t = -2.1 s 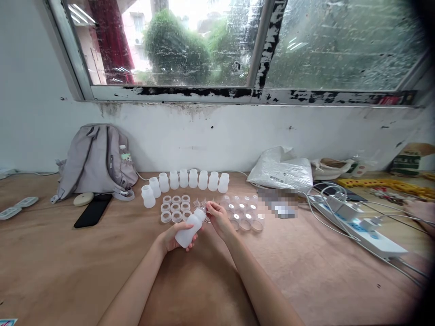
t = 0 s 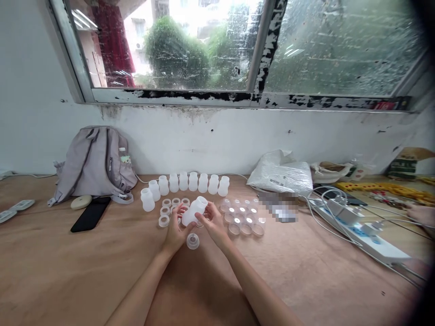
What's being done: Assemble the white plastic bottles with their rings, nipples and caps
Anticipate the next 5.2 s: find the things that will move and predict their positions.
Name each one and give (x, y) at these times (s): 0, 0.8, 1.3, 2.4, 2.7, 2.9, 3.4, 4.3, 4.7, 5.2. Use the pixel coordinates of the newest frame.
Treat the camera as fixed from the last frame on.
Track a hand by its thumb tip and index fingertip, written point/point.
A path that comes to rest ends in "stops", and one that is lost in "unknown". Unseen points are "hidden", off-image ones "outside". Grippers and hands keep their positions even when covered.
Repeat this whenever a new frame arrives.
white plastic bottle: (194, 212) (235, 189) stops
white plastic screw ring: (193, 242) (196, 235) (195, 236) (206, 223) (206, 223) (205, 223) (202, 226) (210, 223) (205, 229) (206, 228)
clear silicone nipple: (193, 238) (196, 232) (195, 232) (202, 223) (201, 223) (201, 223) (198, 226) (202, 224) (191, 197) (196, 196)
left hand: (193, 222)/(185, 204) (204, 238)/(201, 235) (203, 236)/(202, 231) (202, 227)/(203, 222) (200, 227)/(202, 222) (198, 227)/(202, 222) (195, 226)/(199, 223) (200, 227)/(201, 221) (193, 199)/(193, 196) (197, 201)/(198, 199)
right hand: (197, 213)/(200, 202) (234, 188)/(239, 184) (234, 188)/(232, 187) (208, 230)/(206, 217) (206, 230)/(204, 217) (206, 229)/(204, 217) (202, 234)/(202, 222) (211, 221)/(208, 224) (205, 234)/(206, 224) (205, 234)/(205, 224)

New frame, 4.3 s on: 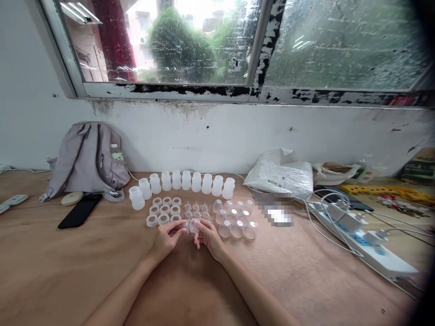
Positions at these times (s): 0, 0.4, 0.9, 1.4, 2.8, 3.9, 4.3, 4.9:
white plastic screw ring: (194, 225) (190, 231) (191, 230) (195, 225) (150, 226) (145, 233) stops
white plastic screw ring: (176, 218) (176, 218) (176, 218) (176, 218) (176, 218) (184, 221) (186, 239) (187, 240)
clear silicone nipple: (187, 225) (180, 196) (188, 195) (187, 200) stops
clear silicone nipple: (198, 224) (198, 224) (198, 224) (198, 224) (198, 224) (186, 239) (191, 240) (189, 236)
left hand: (185, 229)/(187, 223) (182, 199)/(183, 195) (188, 200)/(189, 198) (191, 226)/(194, 216) (159, 223)/(156, 215) (184, 226)/(182, 226) (190, 244)/(192, 237) (188, 236)/(188, 236)
right hand: (196, 223)/(194, 226) (189, 237)/(193, 226) (189, 236)/(192, 225) (195, 223)/(196, 223) (204, 223)/(202, 226) (186, 245)/(186, 240) (201, 235)/(195, 232) (199, 236)/(193, 233)

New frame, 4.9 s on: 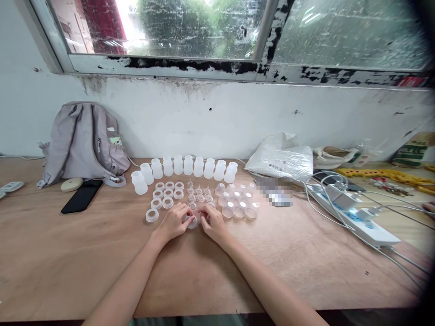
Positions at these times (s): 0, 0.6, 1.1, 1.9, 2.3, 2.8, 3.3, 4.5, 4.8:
white plastic bottle: (139, 183) (139, 183) (139, 183) (139, 183) (139, 183) (139, 183) (139, 183) (182, 203) (183, 204)
white plastic screw ring: (192, 221) (200, 213) (201, 212) (190, 207) (189, 208) (191, 210) (189, 211) (200, 202) (200, 204)
clear silicone nipple: (194, 217) (197, 215) (200, 216) (195, 209) (193, 210) (197, 211) (195, 212) (207, 203) (207, 204)
left hand: (194, 217)/(193, 217) (195, 209)/(197, 208) (197, 218)/(200, 215) (192, 205)/(193, 204) (193, 204)/(194, 204) (179, 201)/(182, 202) (147, 189)/(135, 185) (178, 209)/(182, 196) (179, 210)/(183, 195)
right hand: (205, 217)/(198, 214) (203, 214)/(204, 213) (203, 214)/(206, 212) (201, 207)/(198, 207) (197, 212)/(196, 217) (201, 214)/(198, 218) (199, 214)/(197, 217) (210, 204)/(208, 204) (211, 204)/(208, 204)

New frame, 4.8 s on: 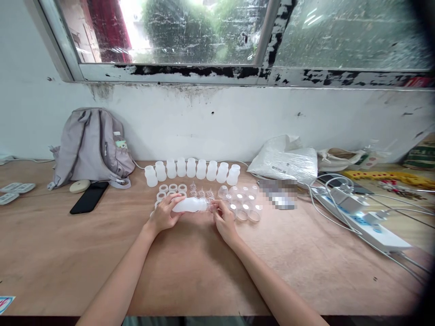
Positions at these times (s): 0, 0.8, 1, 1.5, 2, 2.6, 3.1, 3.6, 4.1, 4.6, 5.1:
white plastic bottle: (186, 206) (187, 208) (188, 210) (187, 209) (192, 212) (199, 216) (201, 218) (198, 215) (184, 203) stops
white plastic screw ring: (203, 206) (204, 208) (205, 208) (204, 206) (208, 208) (214, 213) (217, 214) (216, 210) (199, 196) (197, 196) (200, 201)
clear silicone nipple: (209, 206) (211, 208) (212, 208) (210, 205) (214, 207) (221, 213) (224, 212) (223, 208) (205, 193) (203, 193) (207, 200)
clear plastic dome cap: (231, 211) hidden hidden hidden hidden hidden hidden hidden (229, 212) (220, 195) (213, 200)
left hand: (182, 211)/(186, 197) (184, 214)/(189, 200) (185, 212)/(188, 201) (183, 204)/(187, 206) (187, 206)/(190, 209) (196, 211)/(196, 218) (198, 212)/(198, 218) (201, 220)/(196, 211) (183, 202)/(182, 202) (180, 200)/(180, 201) (183, 203)/(183, 203)
right hand: (213, 206)/(211, 206) (214, 204)/(220, 219) (214, 204)/(213, 209) (206, 211)/(204, 202) (210, 206)/(208, 210) (212, 209)/(213, 213) (216, 208)/(215, 211) (217, 207)/(214, 205) (228, 203)/(230, 204) (229, 197)/(226, 192) (221, 203)/(221, 198)

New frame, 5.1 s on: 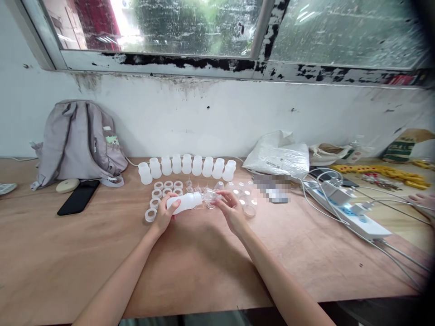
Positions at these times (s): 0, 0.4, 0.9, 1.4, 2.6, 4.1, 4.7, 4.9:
white plastic bottle: (181, 203) (182, 206) (183, 207) (189, 213) (191, 218) (193, 219) (193, 228) (193, 225)
white plastic screw ring: (197, 198) (200, 201) (201, 206) (206, 214) (209, 218) (211, 221) (212, 224) (212, 219)
clear silicone nipple: (204, 197) (206, 200) (208, 205) (212, 215) (214, 219) (217, 222) (219, 222) (219, 217)
clear plastic dome cap: (211, 197) (208, 200) (210, 205) (213, 215) (215, 219) (218, 222) (220, 222) (221, 216)
left hand: (180, 201)/(179, 200) (182, 205)/(182, 200) (184, 207)/(183, 202) (188, 212)/(189, 208) (188, 212)/(189, 214) (189, 208)/(190, 214) (193, 227)/(198, 225) (191, 224)/(198, 226)
right hand: (218, 200)/(218, 195) (214, 201)/(211, 195) (217, 200)/(211, 198) (207, 205)/(201, 208) (208, 207)/(205, 215) (216, 197)/(210, 214) (217, 195)/(211, 211) (220, 194)/(213, 205)

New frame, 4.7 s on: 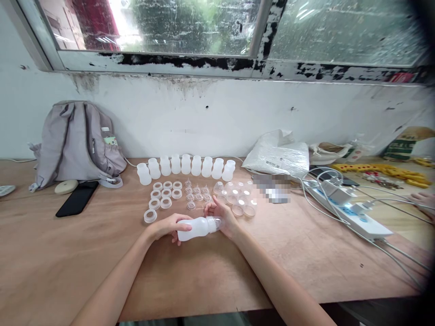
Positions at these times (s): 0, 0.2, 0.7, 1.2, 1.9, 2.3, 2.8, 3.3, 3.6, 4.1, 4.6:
white plastic bottle: (192, 229) (191, 227) (154, 183) (131, 185) (133, 181) stops
white plastic screw ring: (150, 216) (150, 216) (150, 216) (150, 216) (150, 216) (150, 216) (150, 216) (150, 216) (150, 216) (151, 216) (199, 213)
white plastic screw ring: (211, 225) (210, 220) (149, 168) (128, 175) (130, 172) stops
clear silicone nipple: (217, 223) (217, 218) (146, 161) (126, 172) (128, 167) stops
clear silicone nipple: (209, 204) (209, 204) (209, 204) (209, 204) (209, 204) (209, 204) (209, 204) (209, 204) (209, 204) (209, 204) (205, 213)
clear plastic dome cap: (218, 223) (219, 217) (145, 160) (126, 171) (128, 166) stops
left hand: (192, 228)/(197, 226) (189, 225)/(197, 227) (157, 189)/(160, 182) (138, 190)/(130, 186) (141, 187)/(127, 182) (153, 205)/(144, 199) (142, 191)/(125, 186) (141, 189)/(131, 185) (140, 190)/(126, 184) (157, 215)/(155, 206) (203, 217)/(205, 208)
right hand: (215, 196)/(209, 211) (218, 195)/(212, 206) (216, 196)/(212, 205) (214, 198)/(210, 207) (211, 200)/(208, 209) (211, 200)/(208, 209) (208, 202)/(208, 210) (206, 203)/(207, 210) (209, 202)/(209, 207) (209, 206)/(209, 202) (205, 220)/(198, 208)

